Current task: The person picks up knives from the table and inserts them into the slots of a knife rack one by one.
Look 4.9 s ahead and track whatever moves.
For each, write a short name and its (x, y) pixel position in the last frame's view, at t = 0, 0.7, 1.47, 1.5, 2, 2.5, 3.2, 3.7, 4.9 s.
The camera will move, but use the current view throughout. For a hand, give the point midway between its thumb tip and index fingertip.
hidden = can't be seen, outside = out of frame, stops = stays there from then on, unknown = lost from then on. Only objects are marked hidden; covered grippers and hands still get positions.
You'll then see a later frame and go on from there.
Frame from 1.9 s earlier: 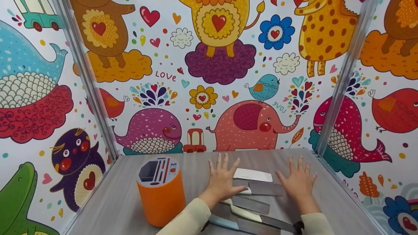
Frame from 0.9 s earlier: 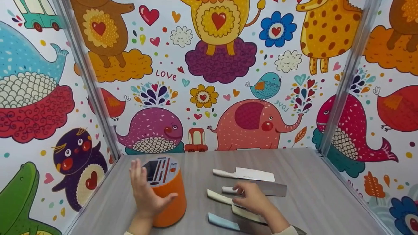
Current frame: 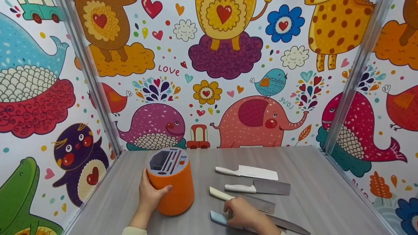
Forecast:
knife with light blue handle: (223, 221) (220, 221) (226, 201) (226, 201) (217, 196) (204, 196) (189, 194) (174, 183) (164, 177)
left hand: (162, 176) (164, 176) (163, 178) (163, 178) (199, 185) (215, 197) (207, 192) (189, 183) (168, 178)
right hand: (226, 222) (228, 229) (227, 204) (227, 204) (222, 199) (214, 206) (213, 202) (204, 180) (188, 188)

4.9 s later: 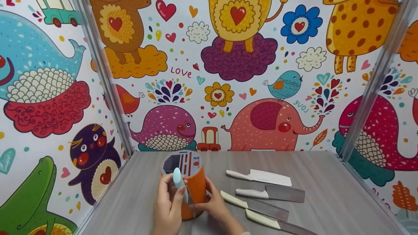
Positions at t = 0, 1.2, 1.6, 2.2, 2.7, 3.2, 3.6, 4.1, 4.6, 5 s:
knife with light blue handle: (183, 189) (168, 160) (165, 150) (167, 143) (166, 141) (173, 144) (174, 144) (175, 144) (180, 149) (180, 149)
left hand: (180, 182) (158, 148) (159, 136) (159, 129) (163, 134) (172, 142) (173, 143) (174, 144) (166, 145) (167, 167)

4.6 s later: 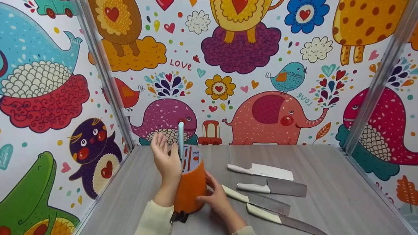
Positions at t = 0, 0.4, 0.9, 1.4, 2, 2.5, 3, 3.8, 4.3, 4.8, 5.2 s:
orange knife rack: (190, 181) (186, 181) (183, 181) stops
pointed knife with cream handle: (281, 220) (281, 220) (281, 220) (281, 220) (281, 220) (281, 220) (281, 220) (286, 221) (270, 212) (262, 201) (253, 195)
left hand: (165, 140) (167, 162) (166, 170) (175, 177) (176, 177) (175, 177) (174, 177) (174, 176) (174, 176) (174, 176) (161, 171)
right hand: (200, 186) (200, 186) (200, 186) (201, 186) (200, 186) (201, 186) (223, 196) (254, 215) (255, 208) (248, 189) (244, 181)

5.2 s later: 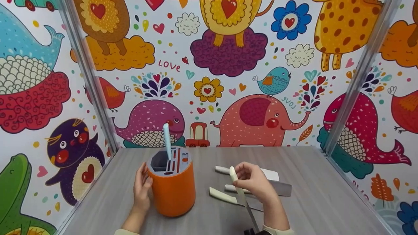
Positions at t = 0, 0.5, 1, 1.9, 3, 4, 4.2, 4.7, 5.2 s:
pointed knife with cream handle: (242, 195) (229, 193) (208, 199) (194, 199) (174, 189) (164, 177) (163, 163) (167, 149) (167, 149)
left hand: (148, 173) (156, 169) (201, 193) (198, 193) (175, 181) (160, 181) (158, 166) (167, 148) unknown
right hand: (233, 181) (226, 175) (206, 187) (201, 185) (187, 189) stops

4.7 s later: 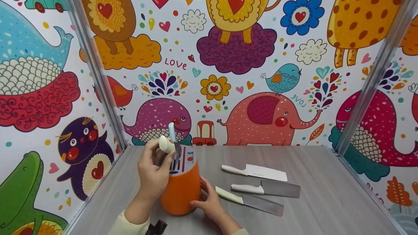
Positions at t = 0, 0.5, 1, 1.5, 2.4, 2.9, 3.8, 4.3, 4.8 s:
pointed knife with cream handle: (171, 149) (171, 149) (172, 149) (173, 142) (177, 141) stops
right hand: (195, 190) (194, 189) (194, 190) (194, 190) (194, 190) (194, 191) (194, 190) (200, 189) (224, 190)

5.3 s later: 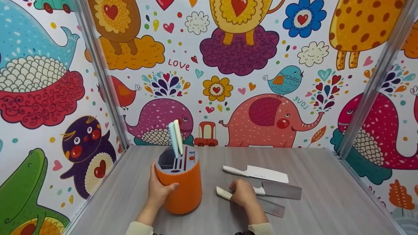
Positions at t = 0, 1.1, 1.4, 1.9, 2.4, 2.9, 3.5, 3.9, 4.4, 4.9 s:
orange knife rack: (179, 182) (178, 183) (179, 182) (179, 183) (179, 183) (166, 182) stops
rectangular-blade knife with cream handle: (247, 202) (243, 200) (236, 194) (233, 183) (230, 181) (214, 185) (199, 189) (195, 188) (194, 187) (187, 184)
right hand: (231, 197) (228, 199) (226, 192) (228, 179) (225, 175) (211, 181) (196, 185) (194, 185) (195, 184) (203, 178)

